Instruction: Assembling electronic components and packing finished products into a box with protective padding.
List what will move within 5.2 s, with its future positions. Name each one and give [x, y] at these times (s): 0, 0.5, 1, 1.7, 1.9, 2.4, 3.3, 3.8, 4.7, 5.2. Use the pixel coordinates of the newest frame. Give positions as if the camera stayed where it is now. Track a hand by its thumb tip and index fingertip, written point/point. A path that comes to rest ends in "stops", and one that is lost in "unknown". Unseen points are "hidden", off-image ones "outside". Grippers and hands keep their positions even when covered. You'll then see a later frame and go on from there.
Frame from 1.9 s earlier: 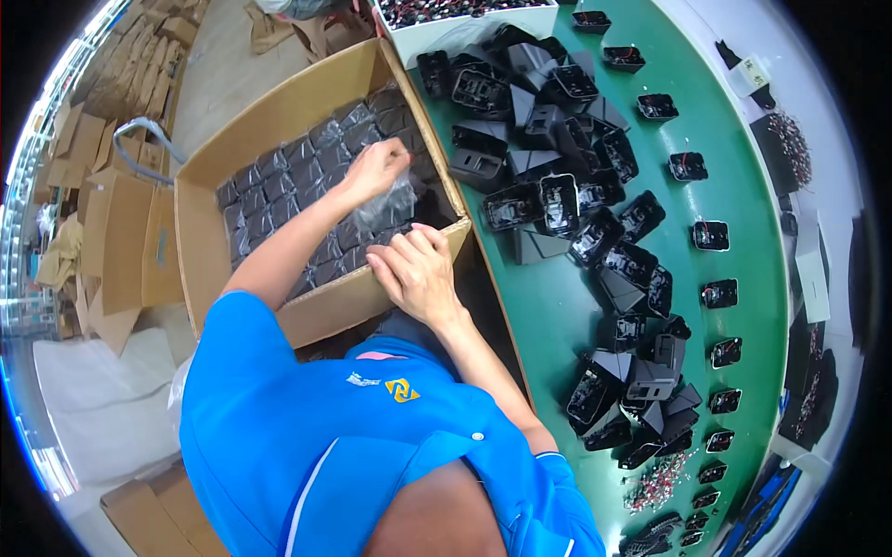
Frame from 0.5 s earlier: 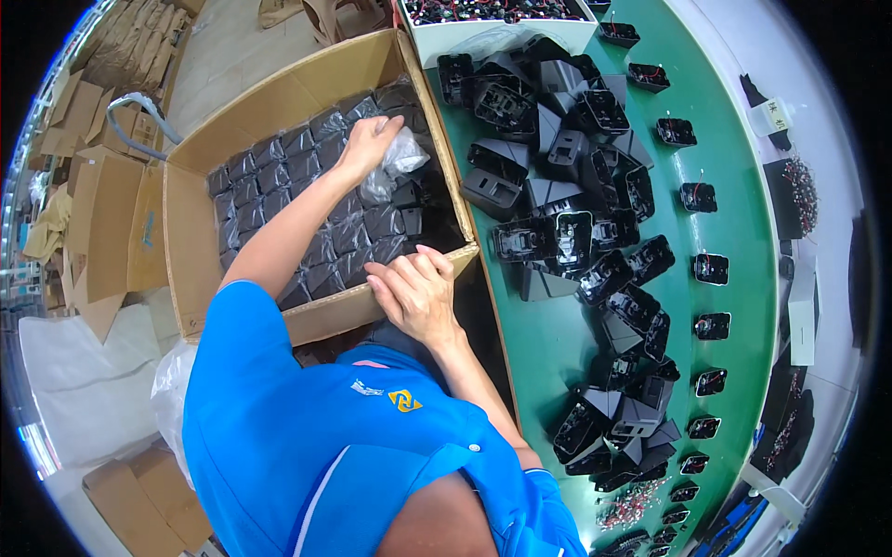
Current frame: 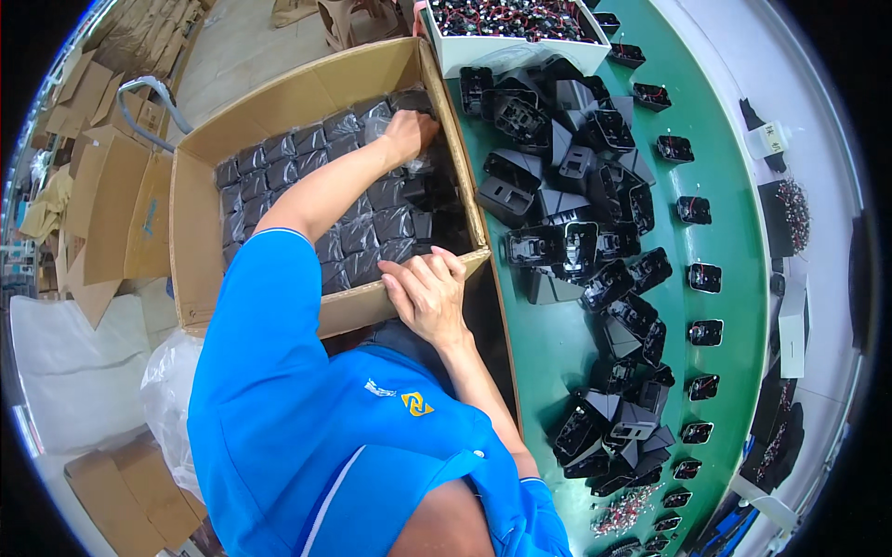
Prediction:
bunch of clear plastic bags: [397, 146] [407, 139] [417, 129] [387, 294] [409, 303] [400, 299] [403, 310] stops
clear plastic wrappers: hidden hidden hidden hidden hidden hidden hidden [390, 227] [384, 191] [370, 177]
left hand: [425, 142]/[418, 133] [407, 107]/[401, 109] [421, 98]/[420, 100] [428, 261]/[423, 261] [426, 283]/[431, 283] [412, 253]/[414, 251] [410, 235]/[410, 224] [400, 199]/[395, 193] [395, 169]/[394, 159] [382, 149]/[377, 141]
right hand: [385, 274]/[384, 265] [388, 276]/[385, 266] [393, 276]/[388, 265] [361, 287]/[438, 204] [379, 317]/[416, 254] [390, 294]/[398, 280] [389, 302]/[396, 289] unknown

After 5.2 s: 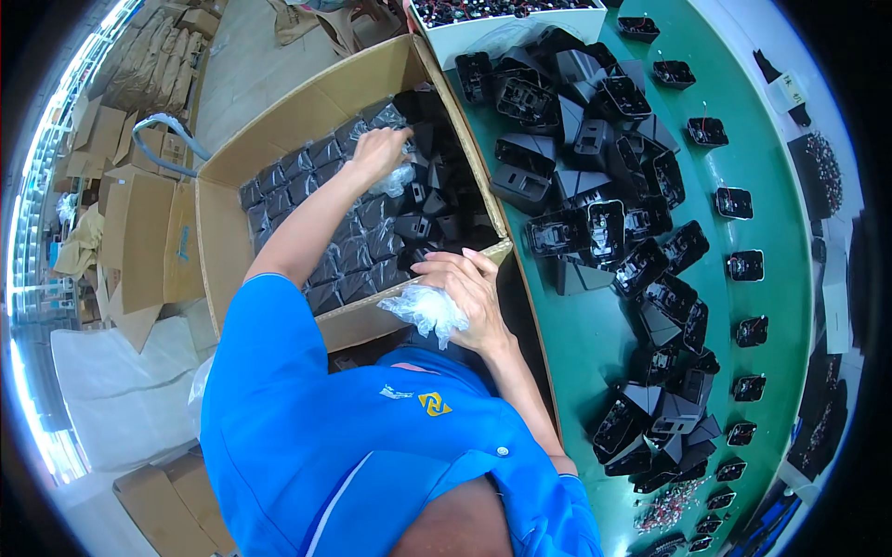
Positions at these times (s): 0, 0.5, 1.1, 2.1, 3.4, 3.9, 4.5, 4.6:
bunch of clear plastic bags: [428, 311] [443, 308] [470, 304] [443, 239] [464, 279] stops
clear plastic wrappers: [394, 178] [397, 152] [414, 131] [414, 250] hidden hidden hidden hidden
left hand: [402, 149]/[397, 142] [397, 113]/[390, 120] [408, 93]/[406, 97] [442, 194]/[453, 188] [422, 253]/[420, 251] [391, 246]/[386, 239] [387, 207]/[390, 203] [384, 215]/[389, 207]
right hand: [419, 302]/[420, 283] [426, 305]/[425, 285] [449, 288]/[448, 276] [399, 235]/[442, 163] [445, 268]/[457, 245] [444, 272]/[457, 248] stops

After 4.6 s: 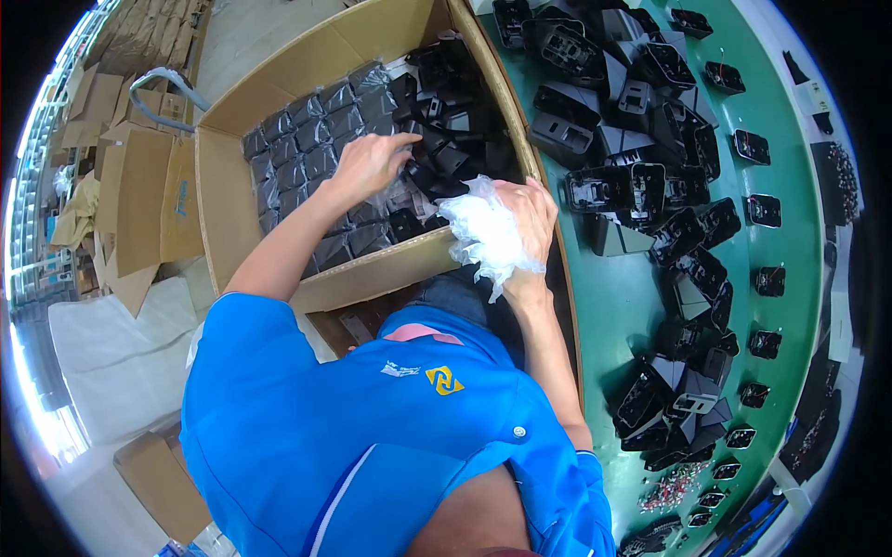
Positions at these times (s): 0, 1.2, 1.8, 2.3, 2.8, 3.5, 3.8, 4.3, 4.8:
bunch of clear plastic bags: [486, 234] [486, 231] [484, 236] [477, 237] [479, 235] [474, 233] [495, 191] [502, 171] [494, 189]
clear plastic wrappers: [379, 189] [364, 174] [358, 136] [374, 111] [369, 100] [384, 78] [452, 124] hidden hidden
left hand: [400, 163]/[405, 155] [382, 145]/[385, 134] [376, 107]/[369, 100] [380, 108]/[383, 91] [373, 83]/[374, 75] [380, 51]/[378, 58] [437, 108]/[424, 120] [461, 153]/[480, 153] [393, 223]/[394, 205]
right hand: [464, 227]/[481, 197] [466, 220]/[482, 193] [468, 221]/[482, 194] [469, 224]/[478, 197] [471, 222]/[476, 194] [469, 221]/[473, 194] [461, 192]/[497, 140] [457, 193]/[480, 149] [473, 191]/[492, 151]

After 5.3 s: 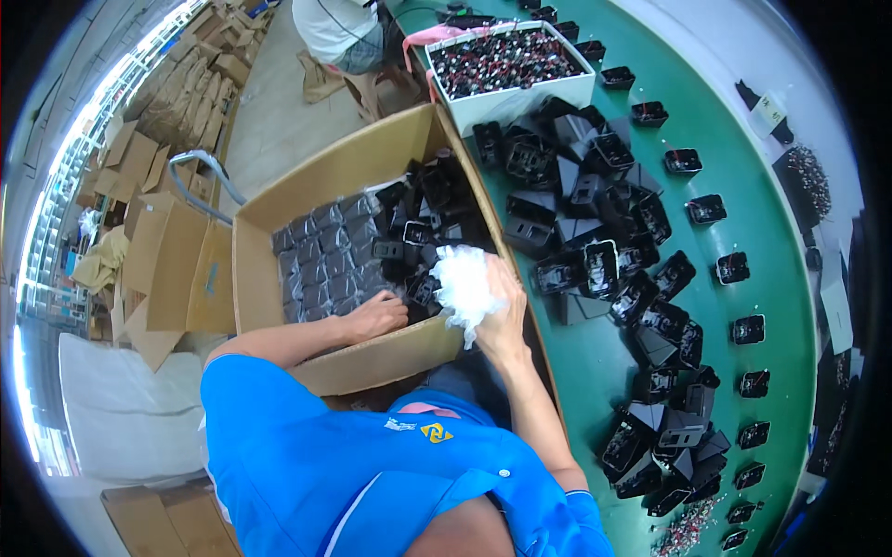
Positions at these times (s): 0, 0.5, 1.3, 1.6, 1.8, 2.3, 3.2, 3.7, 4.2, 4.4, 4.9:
bunch of clear plastic bags: [466, 290] [465, 290] [472, 290] [474, 289] [473, 290] [476, 293] [471, 297] [468, 285] [464, 266] stops
clear plastic wrappers: hidden [380, 326] [369, 304] [369, 275] [360, 276] [364, 251] [357, 232] [368, 216] [422, 247] hidden hidden
left hand: [403, 327]/[403, 323] [381, 313]/[387, 301] [384, 284]/[382, 271] [370, 258]/[370, 254] [372, 259]/[371, 251] [368, 234]/[368, 235] [366, 207]/[361, 206] [364, 192]/[362, 196] [433, 250]/[454, 255] [411, 262]/[437, 251] [368, 342]/[366, 337]
right hand: [457, 285]/[467, 257] [458, 286]/[469, 258] [455, 286]/[472, 256] [458, 285]/[474, 255] [457, 286]/[471, 255] [458, 287]/[471, 256] [455, 288]/[468, 257] [452, 282]/[467, 246] [424, 280]/[460, 227] [440, 290]/[461, 252] [444, 288]/[467, 254]

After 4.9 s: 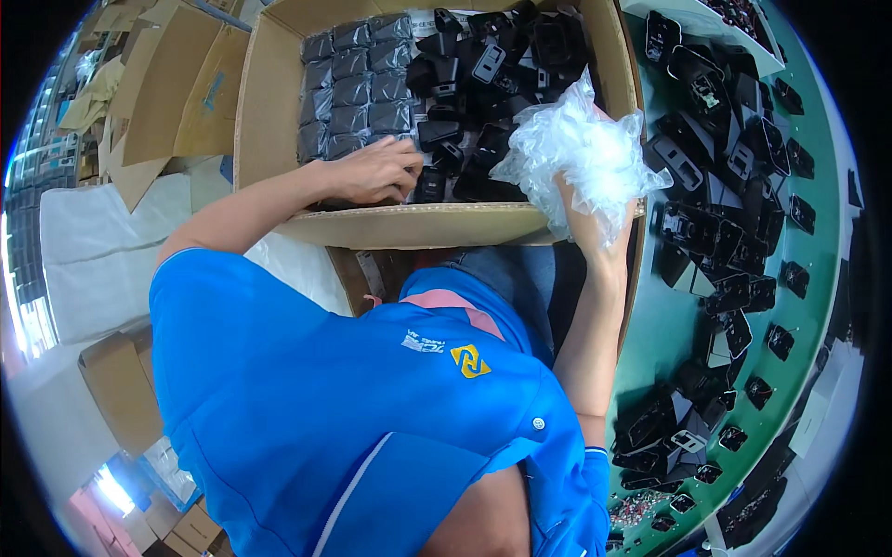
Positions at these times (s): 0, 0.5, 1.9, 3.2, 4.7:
bunch of clear plastic bags: [583, 160] [564, 141] [546, 160] [541, 162] [572, 133]
clear plastic wrappers: hidden hidden [380, 118] [409, 50] hidden
left hand: [402, 192]/[401, 186] [399, 154]/[404, 140] [401, 98]/[399, 88] [421, 19]/[417, 24] [362, 183]/[360, 176]
right hand: [547, 170]/[583, 140] [540, 162]/[571, 118] [529, 161]/[560, 120] [533, 157]/[563, 117] [548, 139]/[561, 121]

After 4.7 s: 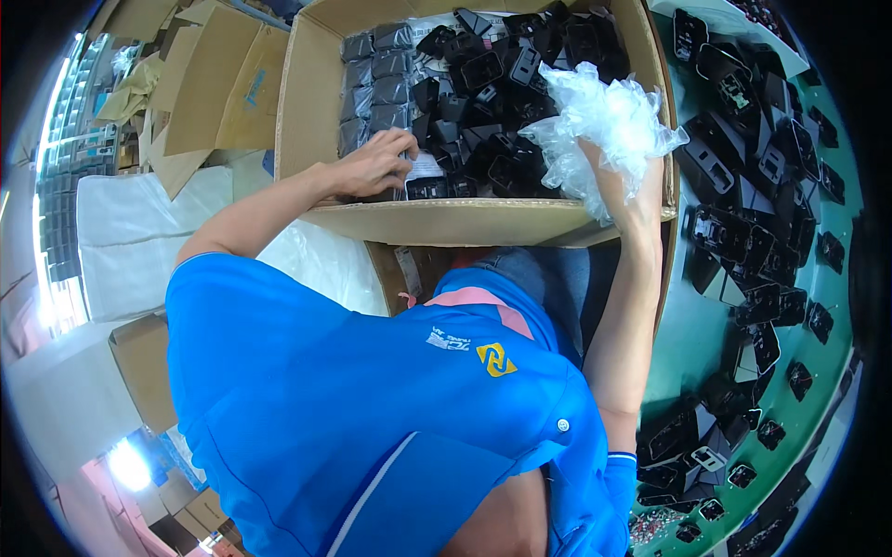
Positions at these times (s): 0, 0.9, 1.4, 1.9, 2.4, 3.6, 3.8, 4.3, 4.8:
clear plastic wrappers: hidden [424, 141] [386, 137] [385, 119] [383, 96] [508, 94] hidden hidden hidden
left hand: [401, 180]/[399, 173] [443, 132]/[443, 126] [411, 114]/[409, 108] [405, 99]/[402, 91] [404, 72]/[399, 67] [524, 72]/[540, 71] [583, 103]/[614, 108] [602, 121]/[602, 103] [363, 191]/[354, 166]

